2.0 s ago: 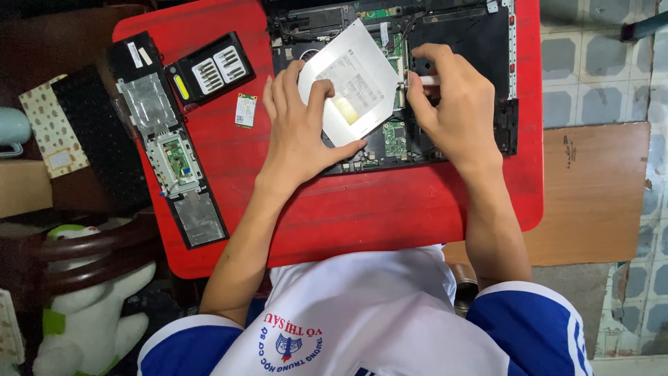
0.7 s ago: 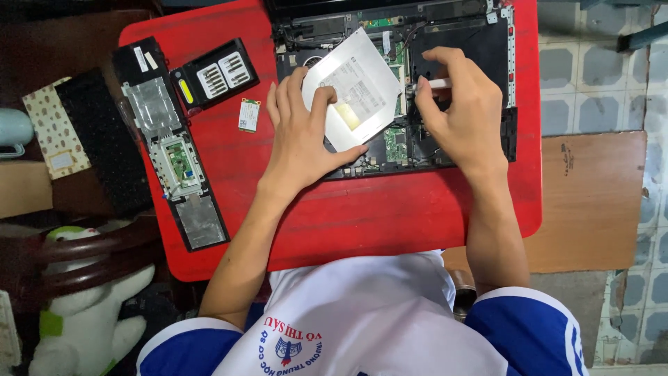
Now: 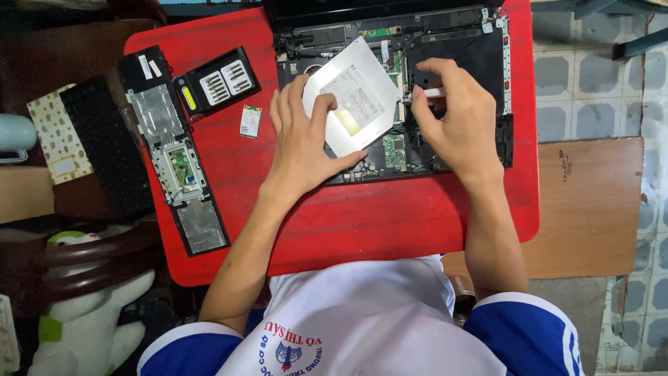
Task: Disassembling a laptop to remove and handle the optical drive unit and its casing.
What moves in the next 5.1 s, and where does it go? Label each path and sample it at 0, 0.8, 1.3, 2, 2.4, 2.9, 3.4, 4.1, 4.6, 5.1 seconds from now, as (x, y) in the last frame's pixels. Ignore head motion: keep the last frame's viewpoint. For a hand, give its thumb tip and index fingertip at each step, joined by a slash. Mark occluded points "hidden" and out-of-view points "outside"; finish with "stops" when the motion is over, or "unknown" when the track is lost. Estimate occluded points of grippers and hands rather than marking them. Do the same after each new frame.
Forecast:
left hand: (366, 153)/(331, 105) (366, 151)/(331, 106) (367, 151)/(332, 106) (366, 153)/(331, 105) (366, 154)/(330, 102) (366, 153)/(332, 102) (366, 155)/(333, 101) (367, 153)/(348, 91) stops
right hand: (419, 89)/(421, 69) (419, 89)/(420, 70) (418, 92)/(418, 73) (413, 92)/(415, 77) (413, 89)/(418, 78) (413, 87)/(417, 76) (415, 88)/(417, 76) (419, 84)/(420, 74) (413, 83)/(420, 84) (412, 86)/(413, 82)

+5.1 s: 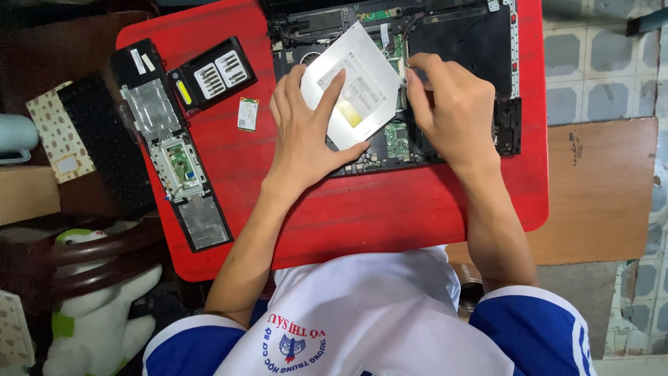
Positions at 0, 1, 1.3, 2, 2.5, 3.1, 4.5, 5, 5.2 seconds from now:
right hand: (412, 70)/(414, 65) (411, 71)/(413, 62) (414, 74)/(413, 56) (414, 71)/(411, 62) (413, 75)/(405, 56) (404, 72)/(403, 52) (409, 78)/(393, 46) (404, 69)/(396, 50) (410, 68)/(402, 61)

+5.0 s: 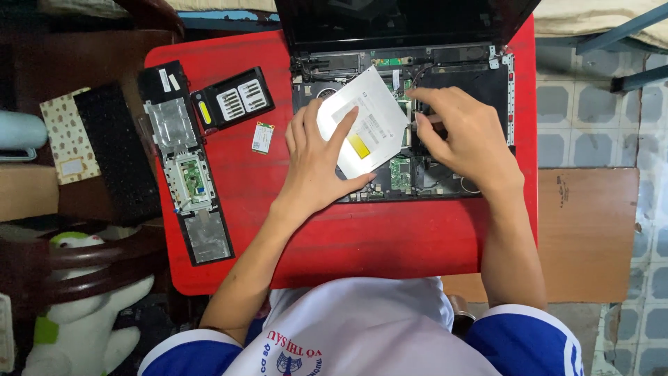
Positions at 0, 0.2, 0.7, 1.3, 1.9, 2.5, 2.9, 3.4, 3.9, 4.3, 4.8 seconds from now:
white precision screwdriver: (432, 119) (435, 121) (435, 119) (431, 117) (437, 118) (437, 115) (458, 99) (454, 106) (449, 115) (441, 117) (434, 122)
right hand: (416, 114)/(409, 97) (421, 114)/(414, 106) (420, 111)/(411, 100) (412, 117)/(408, 91) (421, 113)/(418, 104) (427, 115)/(418, 94) (437, 96)/(444, 100) (444, 103)/(442, 89) (438, 108)/(428, 101) (431, 107)/(426, 101) (419, 112)/(418, 105)

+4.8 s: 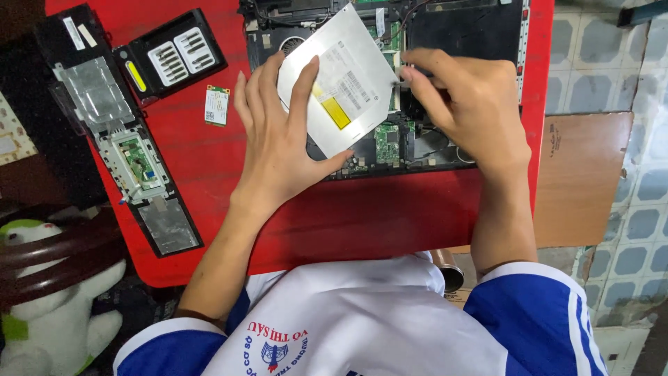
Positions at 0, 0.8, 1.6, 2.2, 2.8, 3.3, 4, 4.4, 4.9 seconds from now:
silver optical drive: (336, 81) (336, 81) (333, 81) (335, 78) (327, 76) stops
white precision screwdriver: (426, 81) (430, 81) (427, 80) (481, 62) hidden hidden (472, 43) (420, 75) (421, 76)
left hand: (354, 147)/(315, 63) (361, 148)/(317, 64) (349, 149)/(310, 97) (373, 137)/(338, 59) (364, 135)/(351, 50) (368, 135)/(352, 49) (360, 133)/(351, 49) stops
right hand: (407, 69)/(406, 59) (415, 75)/(409, 48) (409, 77)/(403, 58) (483, 35)/(468, 24) (403, 84)/(400, 84) (417, 83)/(402, 81) (437, 33)/(423, 45) (407, 63)/(423, 72) (403, 68)/(421, 73)

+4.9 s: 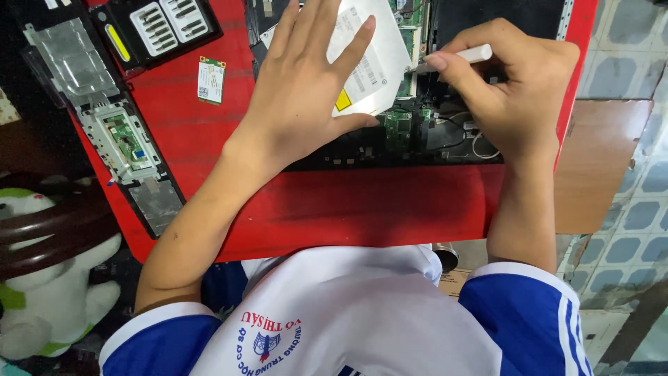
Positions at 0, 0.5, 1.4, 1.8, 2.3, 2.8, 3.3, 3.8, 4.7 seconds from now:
right hand: (431, 48)/(451, 55) (432, 47)/(450, 57) (425, 51)/(451, 62) (419, 45)/(462, 69) (420, 52)/(436, 41) (437, 58)/(432, 32) (437, 62)/(438, 31) (441, 60)/(432, 59) (443, 70)/(426, 68)

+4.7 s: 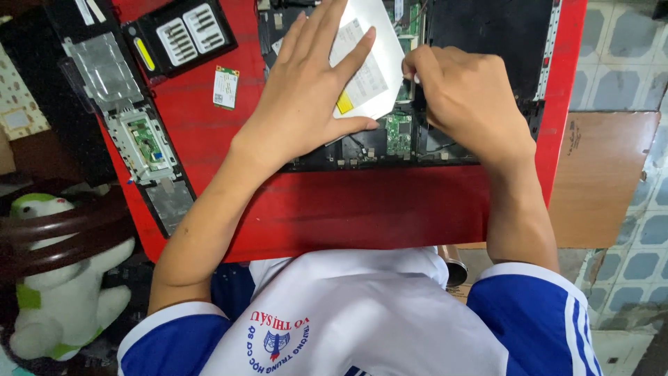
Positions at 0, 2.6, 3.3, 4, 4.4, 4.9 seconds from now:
silver optical drive: (342, 52) (349, 61) (370, 79) (389, 88) (393, 88) (397, 88)
left hand: (375, 125)/(377, 29) (366, 127)/(361, 27) (372, 141)/(381, 67) (391, 149)/(422, 70) (397, 140)/(424, 74) (372, 139)/(427, 80)

